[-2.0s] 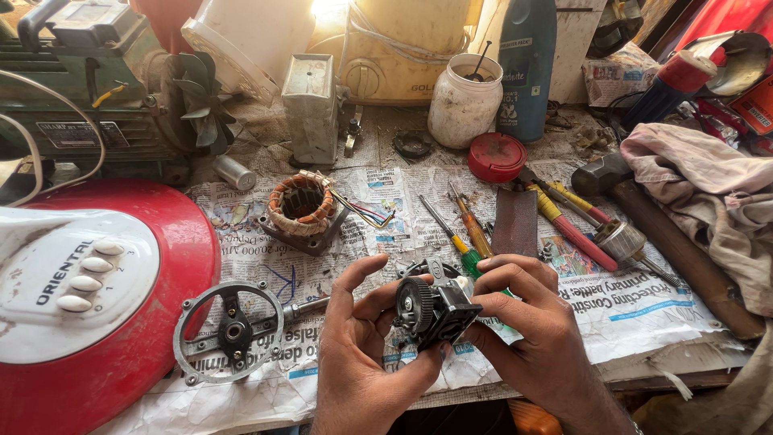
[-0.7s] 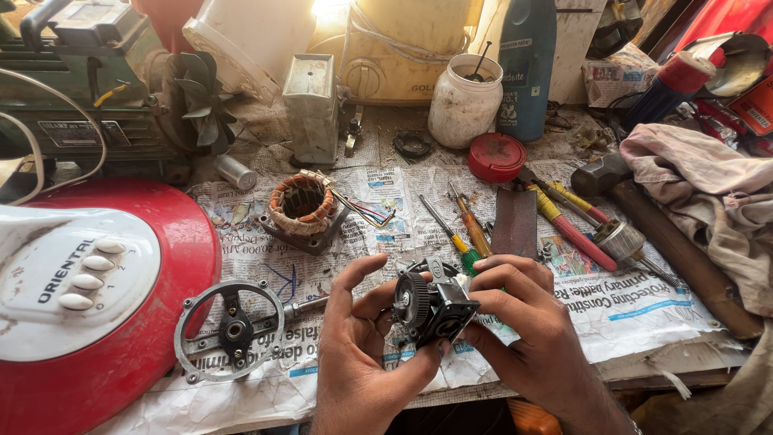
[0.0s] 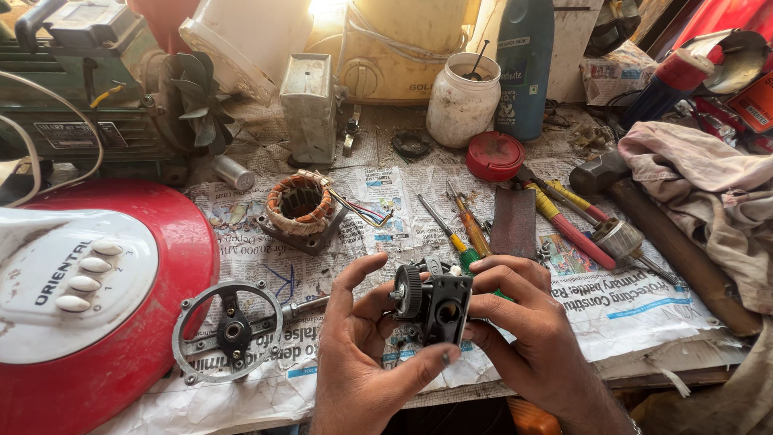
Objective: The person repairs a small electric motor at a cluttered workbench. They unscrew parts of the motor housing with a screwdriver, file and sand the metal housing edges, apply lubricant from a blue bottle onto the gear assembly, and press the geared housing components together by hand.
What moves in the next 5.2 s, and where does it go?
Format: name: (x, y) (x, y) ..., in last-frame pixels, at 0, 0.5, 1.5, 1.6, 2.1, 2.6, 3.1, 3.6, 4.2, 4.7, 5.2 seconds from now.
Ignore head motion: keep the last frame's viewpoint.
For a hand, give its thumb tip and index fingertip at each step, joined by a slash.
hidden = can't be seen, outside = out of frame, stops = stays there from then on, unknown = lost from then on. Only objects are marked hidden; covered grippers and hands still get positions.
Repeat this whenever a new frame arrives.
black plastic gearbox assembly: (435, 304) (433, 304) (431, 310) (431, 310) (430, 309) (428, 310) (428, 309) (427, 309) (427, 308) (438, 308) (422, 322)
left hand: (447, 351)/(388, 258) (456, 358)/(398, 263) (458, 359)/(402, 260) (457, 361)/(404, 260) (457, 360)/(402, 263) (458, 358)/(402, 264) (456, 360)/(402, 263) (455, 357)/(396, 263) (452, 355)/(394, 262) (455, 360)/(396, 261) (462, 368)/(417, 274)

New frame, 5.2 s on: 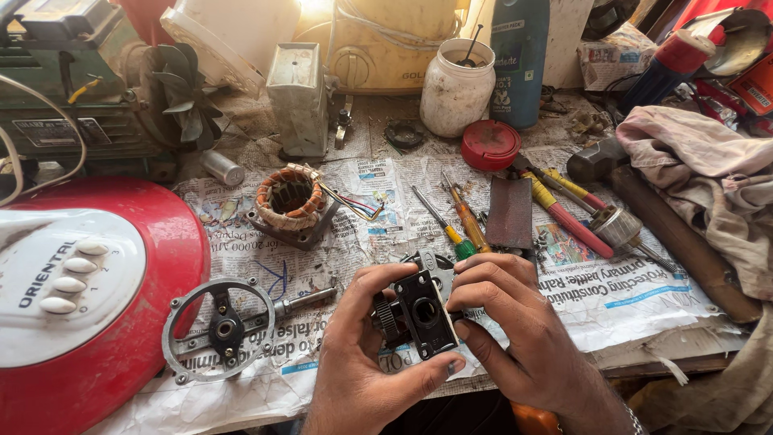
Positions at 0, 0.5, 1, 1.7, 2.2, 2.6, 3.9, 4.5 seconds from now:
black plastic gearbox assembly: (418, 315) (416, 318) (413, 318) (411, 315) (411, 316) (441, 335) (431, 319) (428, 319)
left hand: (458, 361)/(413, 268) (453, 355)/(410, 285) (447, 345)/(412, 289) (446, 339)/(413, 292) (446, 338)/(411, 292) (482, 394)/(406, 261) (443, 345)/(396, 259) (443, 341)/(391, 261)
right hand: (453, 325)/(452, 304) (460, 330)/(458, 309) (459, 332)/(455, 319) (451, 341)/(451, 321) (453, 341)/(452, 320) (476, 309)/(477, 317) (472, 332)/(471, 290) (472, 329)/(469, 289)

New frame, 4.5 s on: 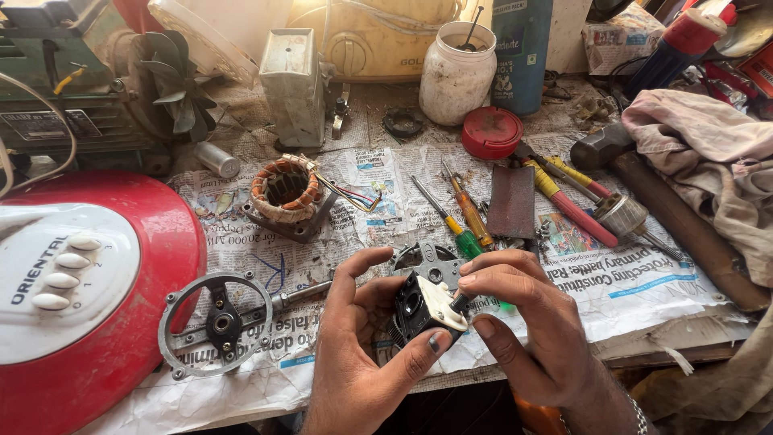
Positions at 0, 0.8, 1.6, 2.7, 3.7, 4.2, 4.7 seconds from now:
black plastic gearbox assembly: (429, 311) (432, 311) (415, 302) (430, 310) stops
left hand: (444, 333)/(391, 253) (453, 346)/(392, 255) (446, 335)/(389, 260) (444, 332)/(413, 281) stops
right hand: (473, 321)/(470, 280) (473, 327)/(462, 265) (462, 301)/(459, 281) (471, 296)/(460, 281) (464, 294)/(455, 288) stops

